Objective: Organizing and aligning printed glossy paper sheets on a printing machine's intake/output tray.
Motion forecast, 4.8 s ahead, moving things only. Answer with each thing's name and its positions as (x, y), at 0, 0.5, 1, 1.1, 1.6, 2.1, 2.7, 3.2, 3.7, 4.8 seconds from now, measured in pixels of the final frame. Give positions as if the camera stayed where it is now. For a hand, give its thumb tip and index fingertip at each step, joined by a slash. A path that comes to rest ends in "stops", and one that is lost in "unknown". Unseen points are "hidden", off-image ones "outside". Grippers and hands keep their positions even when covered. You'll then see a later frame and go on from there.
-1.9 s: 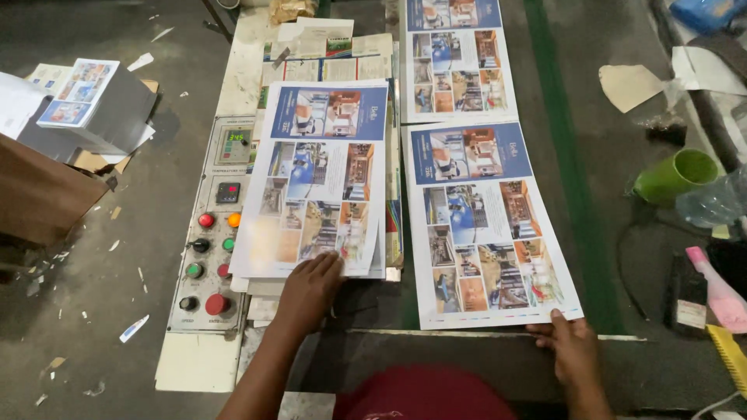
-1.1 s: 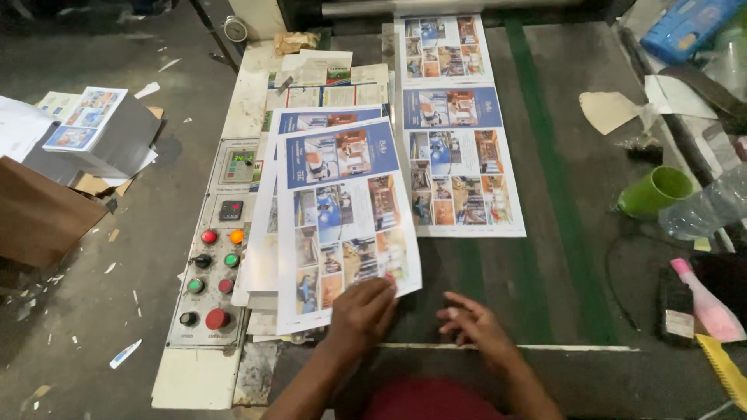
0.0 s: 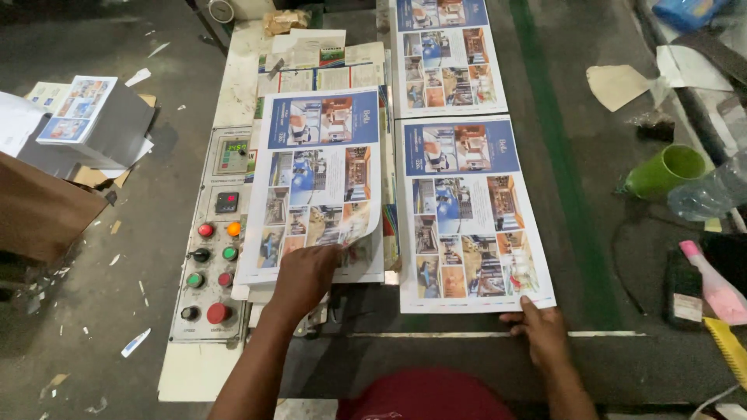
glossy printed sheet: (469, 212) (428, 69) (428, 69) (428, 69) (428, 69) (428, 69) (428, 69) (428, 69) hidden hidden
glossy printed sheet: (317, 181) (297, 189) (401, 231) (436, 236) (481, 239) (447, 214) stops
glossy printed sheet: hidden hidden (310, 215) (310, 215) (299, 197) (300, 222) (399, 235) (483, 261) (466, 211) (447, 98)
glossy printed sheet: hidden hidden hidden hidden hidden hidden (296, 211) (296, 211) (306, 201) (464, 247)
left hand: (335, 262)/(339, 256) (298, 239)/(294, 236) (445, 321)/(440, 298) (420, 303)/(412, 281) (339, 287)/(338, 269) (337, 280)/(335, 270) (428, 319)/(427, 300) (354, 290)/(347, 264) (341, 268)/(336, 268) (386, 299)/(380, 276)
right hand: (524, 299)/(517, 294) (517, 282)/(515, 271) (481, 290)/(472, 290) (508, 296)/(500, 291) (545, 329)/(537, 323) (519, 271)/(518, 262) (487, 306)/(480, 300) (568, 340)/(565, 331) (524, 288)/(523, 282) (538, 320)/(531, 314)

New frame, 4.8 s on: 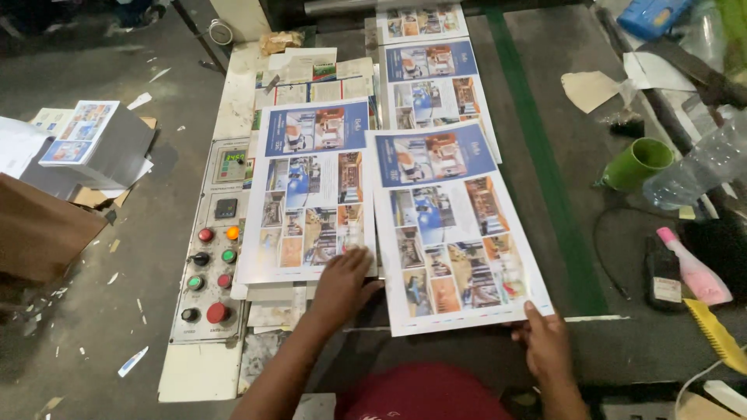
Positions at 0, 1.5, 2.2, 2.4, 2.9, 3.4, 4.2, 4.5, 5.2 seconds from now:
glossy printed sheet: (453, 228) (434, 71) (434, 71) (434, 71) (434, 71) (434, 71) hidden hidden hidden
glossy printed sheet: (313, 192) (384, 212) (480, 213) (476, 218) (457, 178) (444, 100) outside stops
glossy printed sheet: hidden (293, 199) (329, 193) (330, 192) (329, 176) (329, 146) (363, 82) (430, 128) (444, 96)
glossy printed sheet: hidden hidden hidden hidden hidden hidden (302, 107) (302, 107) (318, 120)
left hand: (380, 283)/(374, 262) (432, 307)/(434, 288) (361, 282)/(335, 245) (361, 285)/(337, 251) (344, 266)/(348, 261) (347, 255)/(349, 248) (392, 211)/(391, 198) (419, 249)/(418, 234) (350, 246)/(353, 238)
right hand: (528, 305)/(521, 300) (456, 306)/(440, 306) (543, 296)/(545, 284) (539, 297)/(540, 286) (507, 256)/(502, 250) (490, 165)/(488, 162) (421, 232)/(411, 223) (482, 225)/(479, 219) (473, 163)/(470, 159)

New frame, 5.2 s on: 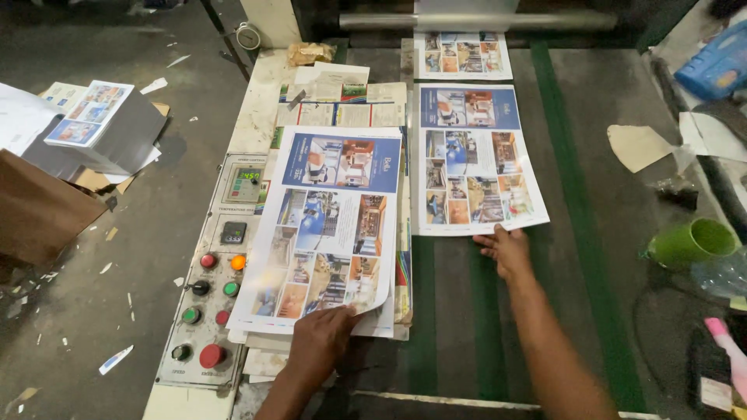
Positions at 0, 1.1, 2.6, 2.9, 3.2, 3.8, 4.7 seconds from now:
glossy printed sheet: (475, 160) (471, 98) hidden hidden hidden hidden hidden
glossy printed sheet: (327, 228) (480, 273) (471, 69) (471, 69) (471, 69) (471, 69) hidden
glossy printed sheet: hidden (316, 245) (319, 204) (397, 211) (482, 212) (476, 132) (476, 71)
glossy printed sheet: hidden hidden hidden (305, 252) (305, 252) (329, 201) (471, 225)
left hand: (351, 326)/(355, 316) (389, 368)/(383, 338) (315, 302)/(313, 289) (442, 320)/(443, 302) (416, 343)/(416, 322) (358, 323)/(350, 323) (437, 334)/(435, 309)
right hand: (497, 225)/(493, 218) (542, 343)/(537, 334) (495, 175)/(504, 165) (451, 315)/(435, 297) (535, 299)/(527, 291) (520, 188)/(514, 185) (524, 288)/(522, 271)

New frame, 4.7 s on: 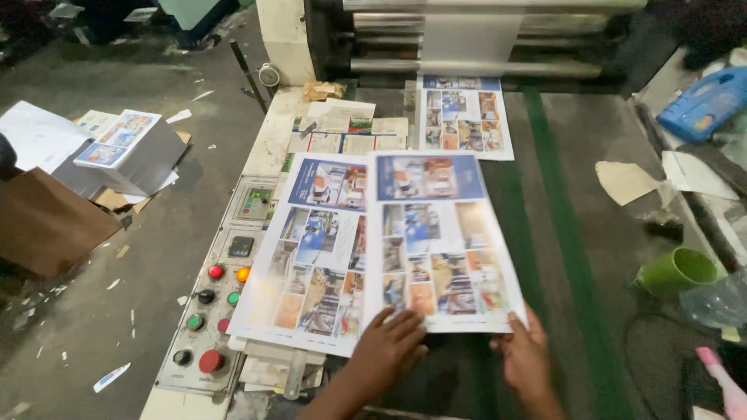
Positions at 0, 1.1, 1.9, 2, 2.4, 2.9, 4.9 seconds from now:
glossy printed sheet: (441, 239) (449, 118) (449, 118) (449, 118) (449, 118) (449, 118) hidden
glossy printed sheet: (309, 247) (318, 237) (454, 250) (465, 246) (464, 191) (463, 139) hidden
glossy printed sheet: hidden hidden (320, 241) (320, 241) (320, 241) (322, 226) (472, 176)
left hand: (425, 353)/(424, 329) (347, 335)/(345, 325) (384, 358)/(382, 327) (364, 365)/(353, 322) (342, 342)/(340, 313) (330, 299)/(327, 291) (349, 342)/(348, 334)
right hand: (512, 315)/(510, 299) (517, 197)/(536, 198) (530, 329)/(527, 314) (541, 324)/(540, 311) (526, 250)/(524, 240) (500, 235)/(507, 221) outside

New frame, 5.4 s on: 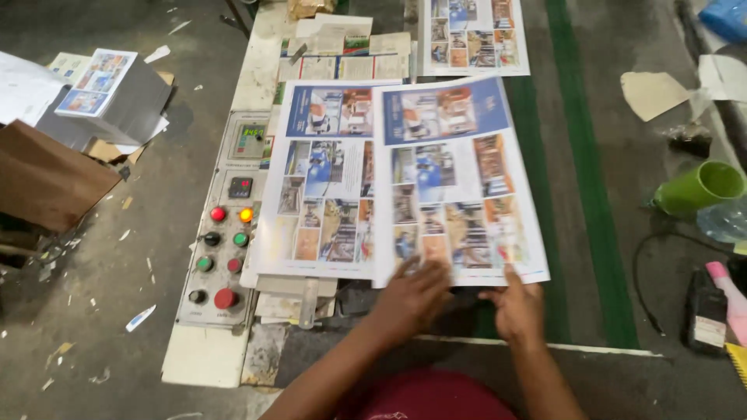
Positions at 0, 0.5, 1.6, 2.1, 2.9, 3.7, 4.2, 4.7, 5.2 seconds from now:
glossy printed sheet: (455, 181) (487, 107) outside outside outside hidden hidden hidden hidden
glossy printed sheet: (317, 177) (317, 177) (373, 168) (486, 121) (469, 3) (469, 3) (469, 3) hidden hidden
glossy printed sheet: hidden hidden (279, 180) (279, 180) (332, 160) (493, 154) (470, 26) stops
glossy printed sheet: hidden hidden hidden hidden (384, 233) (350, 170) (340, 149) (430, 191) (492, 212)
left hand: (440, 297)/(444, 278) (366, 258)/(365, 240) (424, 270)/(424, 249) (370, 266)/(361, 236) (343, 232)/(342, 230) (357, 272)/(356, 246) (343, 253)/(345, 239) (444, 296)/(448, 277) (367, 278)/(365, 258)
right hand: (508, 266)/(505, 253) (527, 169)/(522, 164) (451, 261)/(427, 256) (534, 204)/(529, 195) (476, 230)/(468, 221) (544, 253)/(539, 247) (512, 166)/(507, 163) (477, 282)/(468, 274) (532, 288)/(526, 280)

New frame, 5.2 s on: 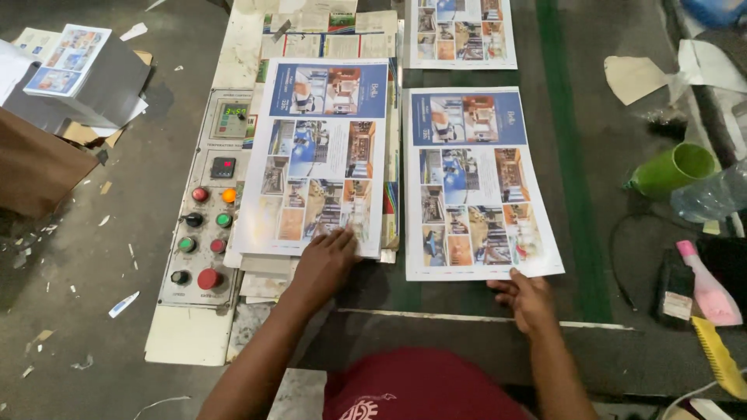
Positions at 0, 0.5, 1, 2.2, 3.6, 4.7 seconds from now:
glossy printed sheet: (476, 182) (466, 79) (466, 79) (466, 79) hidden hidden
glossy printed sheet: (317, 157) (316, 153) (388, 192) (469, 134) (469, 134) hidden
glossy printed sheet: hidden hidden (282, 163) (318, 163) (478, 160) (469, 59)
glossy printed sheet: hidden hidden hidden (359, 231) (325, 165) (498, 220)
left hand: (356, 259)/(353, 239) (344, 241)/(344, 232) (422, 283)/(425, 269) (329, 222)/(326, 224) (338, 251)/(338, 245) (352, 264)/(337, 233)
right hand: (514, 270)/(509, 262) (495, 195)/(489, 195) (466, 270)/(459, 263) (510, 245)/(517, 232) (525, 235)/(523, 230) (548, 310)/(544, 300)

